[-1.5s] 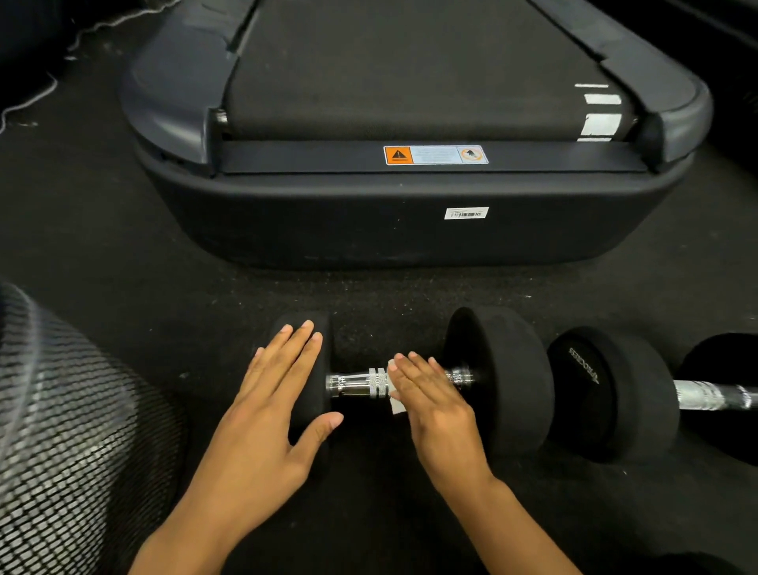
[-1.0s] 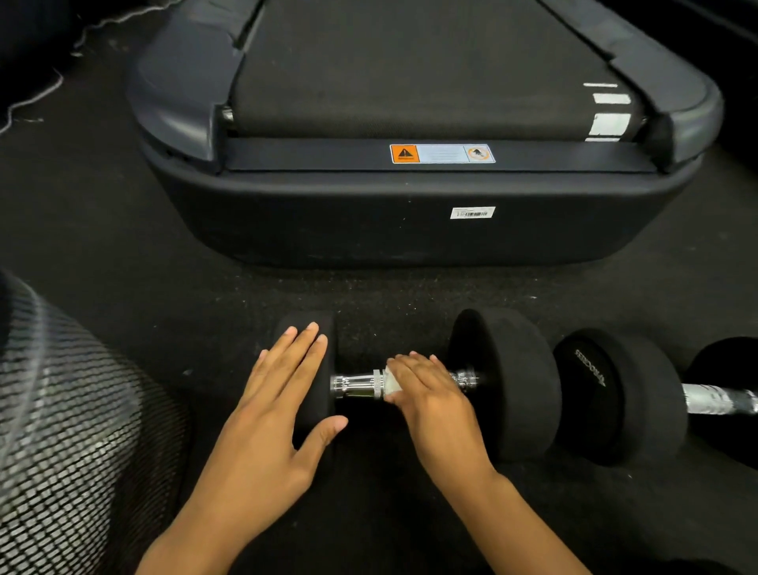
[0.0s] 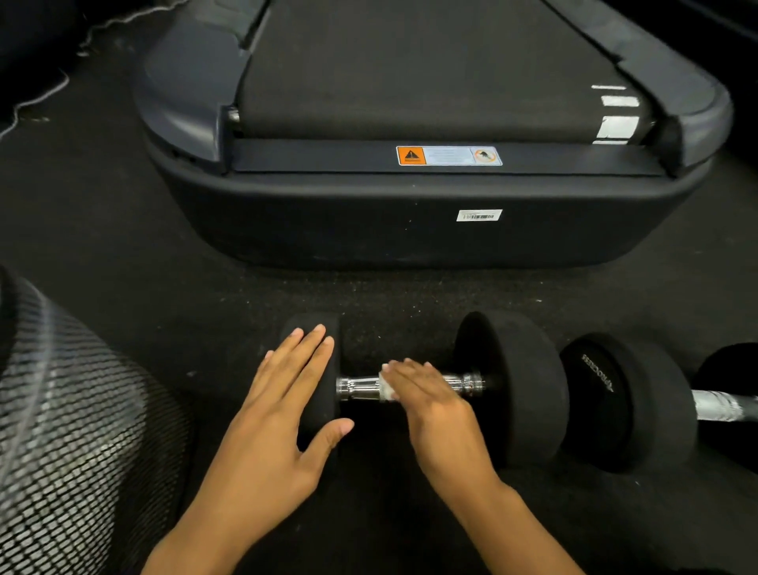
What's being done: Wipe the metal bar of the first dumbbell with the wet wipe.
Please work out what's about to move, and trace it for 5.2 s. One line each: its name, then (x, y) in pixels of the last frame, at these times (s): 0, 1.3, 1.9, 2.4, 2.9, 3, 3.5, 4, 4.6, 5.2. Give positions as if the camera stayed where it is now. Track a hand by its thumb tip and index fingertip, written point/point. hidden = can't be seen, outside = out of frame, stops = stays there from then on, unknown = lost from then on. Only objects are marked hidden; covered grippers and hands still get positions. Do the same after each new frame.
white wet wipe: (387, 385) (346, 380) (348, 384) (400, 373) (409, 375) (408, 374) (408, 381) (451, 392) (469, 378) (471, 380)
left hand: (356, 421)/(336, 334) (353, 419)/(333, 331) (354, 420)/(334, 333) (354, 420)/(334, 331) (352, 423)/(335, 333) (353, 423)/(336, 333) (368, 418)/(335, 330) (437, 396)/(443, 367) (462, 374)/(466, 373) (456, 381)/(469, 365)
right hand: (406, 407)/(386, 372) (355, 386)/(347, 369) (366, 406)/(350, 381) (408, 371)/(390, 362) (427, 398)/(406, 371) (418, 382)/(399, 371) (432, 415)/(402, 372) (463, 390)/(471, 361) (509, 364)/(514, 321) (510, 357)/(516, 320)

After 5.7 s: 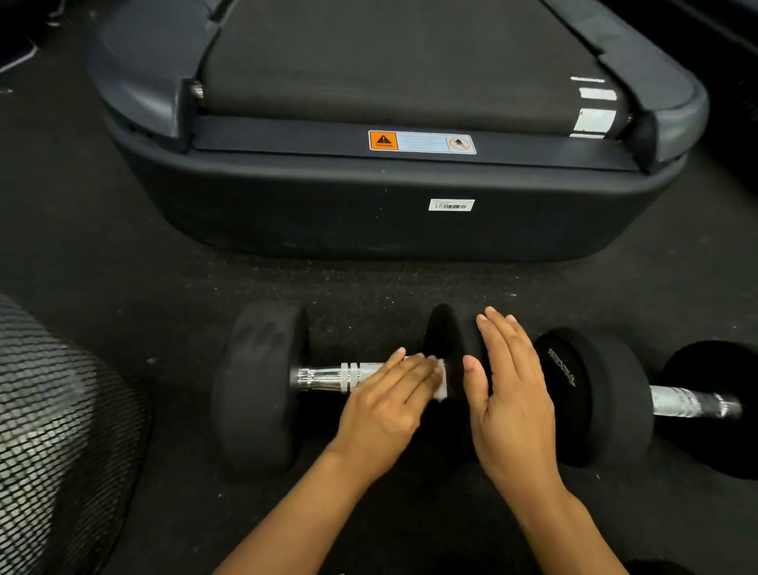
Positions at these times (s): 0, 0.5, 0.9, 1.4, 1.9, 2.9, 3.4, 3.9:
white wet wipe: (439, 379) (436, 374) (435, 375) (430, 381) (434, 366) (438, 380) (419, 363) (435, 366)
left hand: (422, 392)/(435, 372) (432, 362)/(440, 358) (432, 376)/(442, 359) (412, 393)/(425, 367) (430, 360)/(432, 366) (418, 391)/(433, 371) (416, 351)/(420, 357) (430, 355)/(430, 357)

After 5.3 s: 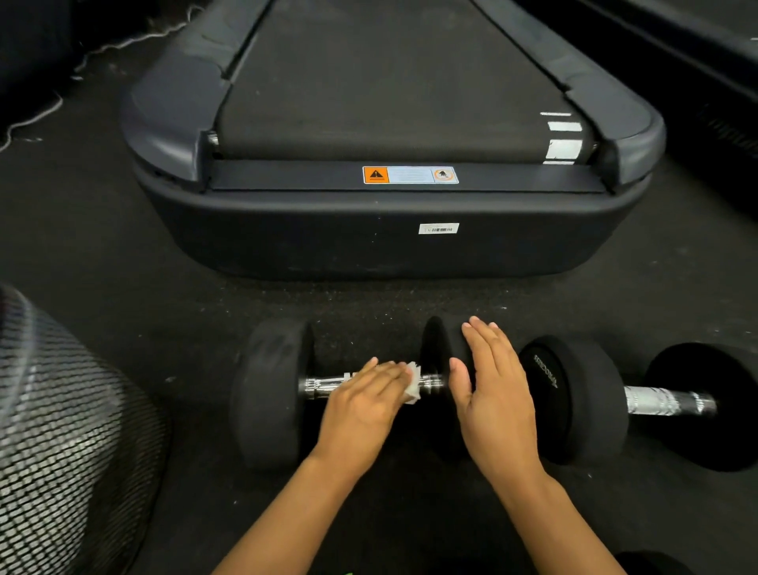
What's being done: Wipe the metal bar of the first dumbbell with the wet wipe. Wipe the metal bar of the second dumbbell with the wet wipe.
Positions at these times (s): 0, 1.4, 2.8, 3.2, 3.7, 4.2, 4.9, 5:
white wet wipe: (411, 382) (408, 482) outside outside outside outside outside outside
left hand: (404, 391)/(409, 372) (396, 554)/(365, 428) outside outside outside outside stops
right hand: (452, 355)/(465, 322) (428, 496)/(425, 491) outside outside outside outside outside outside

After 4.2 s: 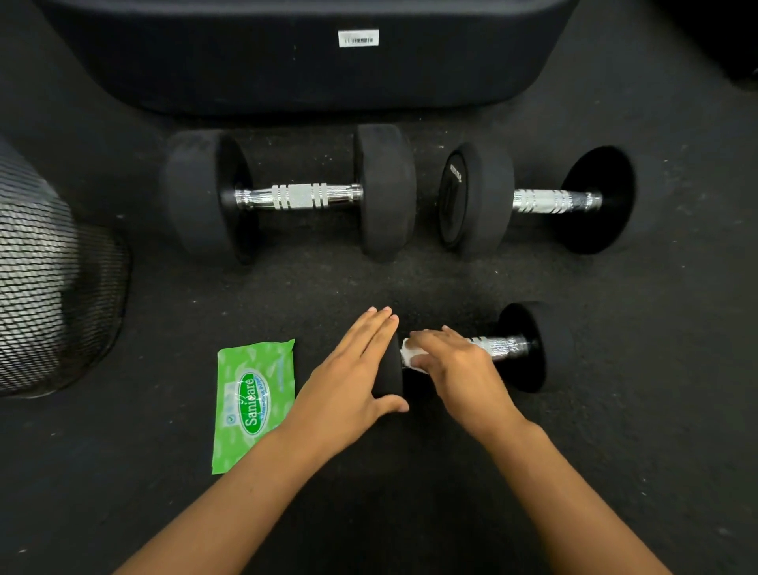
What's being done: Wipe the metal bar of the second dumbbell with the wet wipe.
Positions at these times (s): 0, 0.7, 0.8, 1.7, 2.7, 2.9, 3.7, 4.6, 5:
white wet wipe: (412, 354) (414, 357) (408, 355) (420, 344) (412, 359) (409, 359) (407, 356) (428, 349) (428, 343)
right hand: (419, 362)/(410, 343) (425, 370)/(413, 346) (419, 365)/(410, 344) (415, 335)/(423, 352) (423, 365)/(409, 342) (421, 370)/(407, 347) (417, 370)/(407, 346) (422, 336)/(414, 341) (423, 332)/(416, 336)

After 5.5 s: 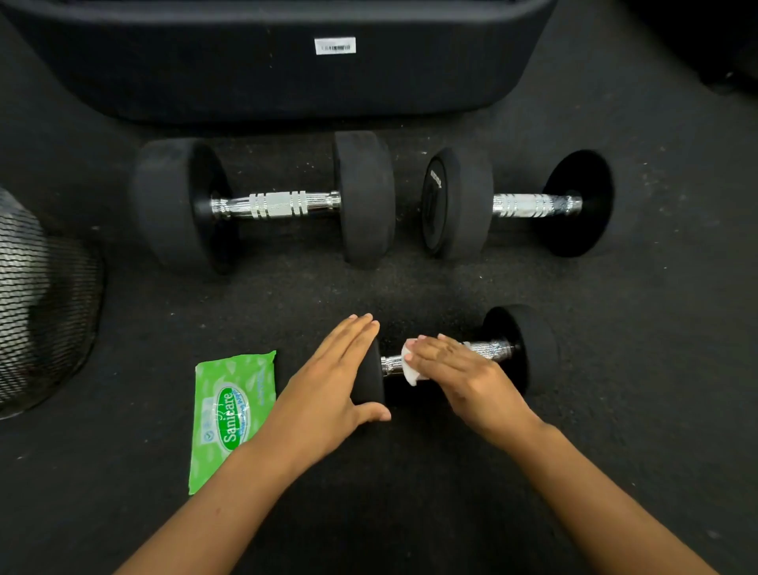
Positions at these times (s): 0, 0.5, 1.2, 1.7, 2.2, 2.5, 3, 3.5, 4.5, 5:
white wet wipe: (410, 363) (411, 364) (407, 360) (416, 361) (425, 353) (430, 348) (445, 362) (445, 358) (442, 357) (451, 357)
left hand: (396, 408)/(382, 310) (393, 408)/(383, 309) (393, 407)/(381, 309) (395, 411)/(382, 310) (426, 406)/(397, 305) (429, 361)/(431, 335) (433, 383)/(451, 334) (421, 400)/(429, 369) (421, 404)/(431, 364) (448, 353)/(459, 343)
right hand: (433, 368)/(407, 348) (436, 373)/(410, 360) (433, 355)/(406, 345) (445, 369)/(413, 350) (440, 355)/(419, 346) (439, 353)/(448, 327) (496, 343)/(519, 302) (502, 340)/(521, 302) stops

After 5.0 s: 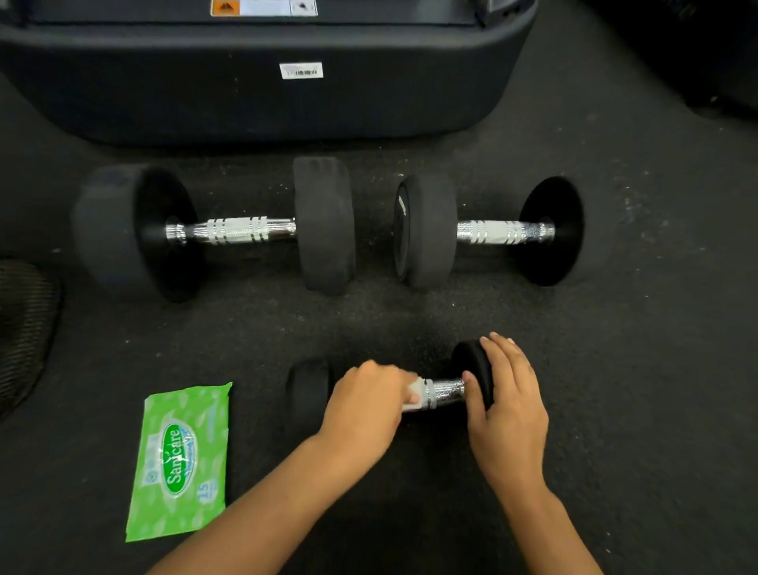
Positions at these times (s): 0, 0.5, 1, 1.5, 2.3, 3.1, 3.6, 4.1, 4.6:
white wet wipe: (413, 394) (422, 375) (432, 393) (437, 392) (422, 390) (419, 399) (437, 395) (423, 384) (428, 393)
left hand: (410, 389)/(423, 378) (420, 369)/(414, 370) (415, 407)/(426, 391) (421, 401)/(432, 395) (415, 382)/(420, 372) (403, 415)/(416, 401) (416, 408)/(431, 395) (421, 379)/(420, 376) (403, 452)/(420, 401)

